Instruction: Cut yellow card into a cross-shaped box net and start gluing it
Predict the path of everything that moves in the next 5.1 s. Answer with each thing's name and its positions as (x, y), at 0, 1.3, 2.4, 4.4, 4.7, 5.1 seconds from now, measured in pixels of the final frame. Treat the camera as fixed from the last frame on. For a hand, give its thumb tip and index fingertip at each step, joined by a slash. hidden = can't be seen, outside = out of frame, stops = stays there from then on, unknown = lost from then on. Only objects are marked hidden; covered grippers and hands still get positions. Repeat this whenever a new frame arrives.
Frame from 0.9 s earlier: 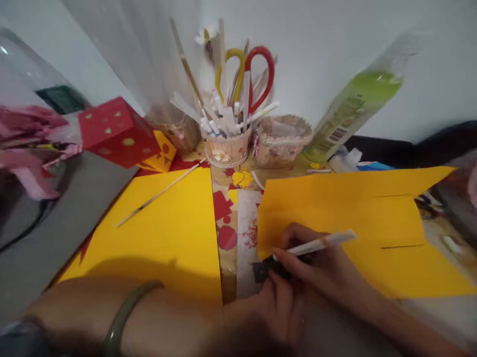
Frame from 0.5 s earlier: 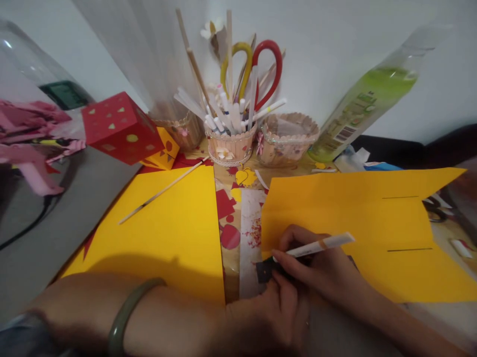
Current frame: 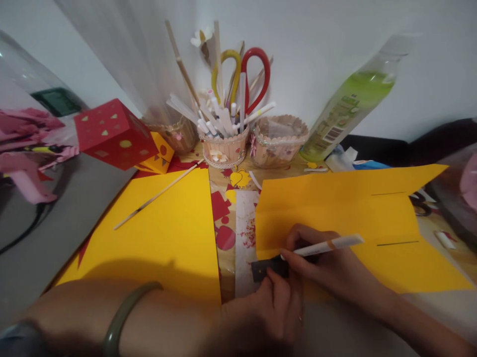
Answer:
metal ruler: (283, 264) (302, 268) (302, 268) hidden (384, 264) (315, 212)
white marker pen: (320, 247) (408, 247) (437, 255) hidden outside (396, 244)
left hand: (302, 306)/(300, 281) (302, 311)/(301, 281) (296, 310)/(299, 283) (285, 194)/(290, 190) (363, 241)/(370, 235) (296, 203)/(288, 198)
right hand: (283, 250)/(292, 260) (352, 242)/(367, 255) (371, 245)/(385, 255) unknown

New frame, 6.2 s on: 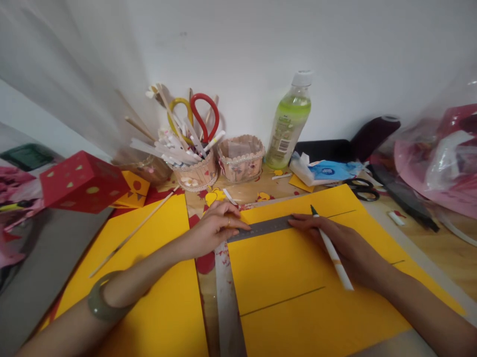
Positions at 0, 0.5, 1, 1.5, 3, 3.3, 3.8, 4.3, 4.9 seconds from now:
white marker pen: (330, 245) (329, 249) (328, 250) (327, 249) (328, 244) (362, 222) (264, 237) (261, 241) (287, 239)
left hand: (237, 229)/(252, 231) (236, 232)/(249, 229) (234, 230)/(250, 229) (235, 230)/(251, 230) (248, 227)/(262, 230) (246, 228)/(260, 229) (245, 227)/(250, 228) (243, 224)/(248, 229) (246, 228)/(259, 229)

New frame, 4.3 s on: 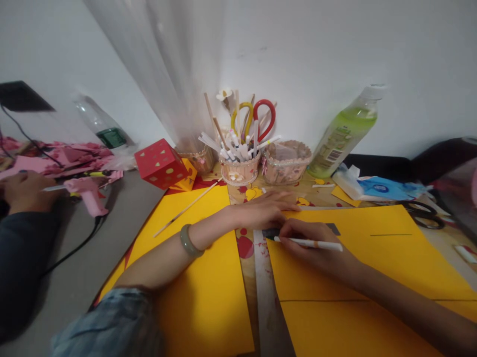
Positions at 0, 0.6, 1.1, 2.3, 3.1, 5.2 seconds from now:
metal ruler: (298, 230) (294, 231) (300, 230) (302, 231) (308, 234) (308, 234)
white marker pen: (307, 243) (335, 246) (373, 249) outside outside hidden
left hand: (282, 225)/(285, 231) (288, 229)/(299, 232) (286, 227)/(299, 232) (286, 228)/(300, 234) (311, 220)/(331, 221) unknown
right hand: (285, 238)/(286, 247) (305, 237)/(308, 246) (336, 238)/(340, 246) (426, 221)/(426, 234) outside/(461, 246) unknown

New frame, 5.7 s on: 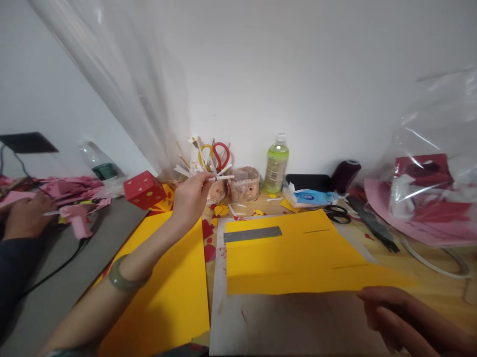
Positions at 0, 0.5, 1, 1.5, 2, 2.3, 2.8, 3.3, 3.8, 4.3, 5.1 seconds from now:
yellow card with marked lines: (289, 253) (289, 253) (289, 253) (290, 262) (291, 256) (290, 262) (298, 269) (412, 177) (279, 190) (245, 181) (256, 184)
metal ruler: (253, 234) (253, 234) (253, 234) (253, 234) (256, 234) (255, 221) (248, 209) (251, 218) (251, 218) hidden hidden
black-handled scissors: (335, 213) (335, 213) (335, 213) (335, 213) (335, 213) (335, 213) (335, 213) (335, 213) (335, 213) (335, 215) (359, 263)
left hand: (211, 180)/(212, 176) (230, 179)/(241, 160) (255, 255)/(260, 238) (246, 263)/(251, 258) (237, 236)/(240, 232) (237, 223)/(238, 222) (233, 211)/(232, 211) (237, 209)/(237, 206) (281, 228)/(285, 227) (268, 224)/(265, 209) (256, 214)/(256, 198)

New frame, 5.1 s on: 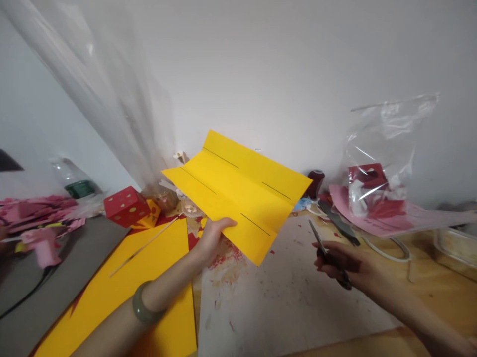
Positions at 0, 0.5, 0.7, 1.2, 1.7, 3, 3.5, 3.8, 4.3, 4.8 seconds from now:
yellow card with marked lines: (237, 193) (258, 189) (258, 195) (265, 191) stops
black-handled scissors: (328, 258) (300, 283) (296, 291) (290, 304) (294, 307) stops
left hand: (236, 221)/(237, 206) (241, 218)/(243, 208) (238, 214)/(241, 204) (239, 214)/(242, 204) (241, 218)/(245, 216) stops
right hand: (320, 258)/(312, 248) (289, 281)/(284, 281) (284, 289)/(279, 289) (279, 300)/(269, 295) (279, 300)/(270, 294) (279, 304)/(274, 295) (279, 303)/(272, 291) (279, 303)/(273, 291) (280, 302)/(273, 290) (279, 303)/(273, 295)

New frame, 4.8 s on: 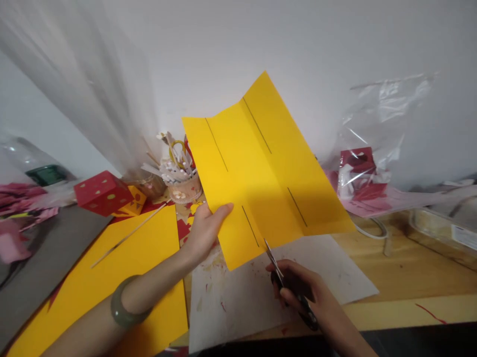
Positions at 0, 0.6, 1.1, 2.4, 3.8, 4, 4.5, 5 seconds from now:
yellow card with marked lines: (261, 177) (262, 177) (261, 176) (262, 175) (261, 171) (260, 171) (262, 168) (260, 165)
black-handled scissors: (286, 286) (287, 284) (287, 284) (287, 284) (288, 283) (288, 283) (288, 284) (296, 282)
right hand: (272, 283)/(265, 275) (277, 282)/(265, 277) (276, 283)/(265, 275) (275, 282)/(265, 274) (273, 287)/(268, 273) (274, 288)/(269, 273) (273, 288)/(268, 272) (285, 284)/(277, 271)

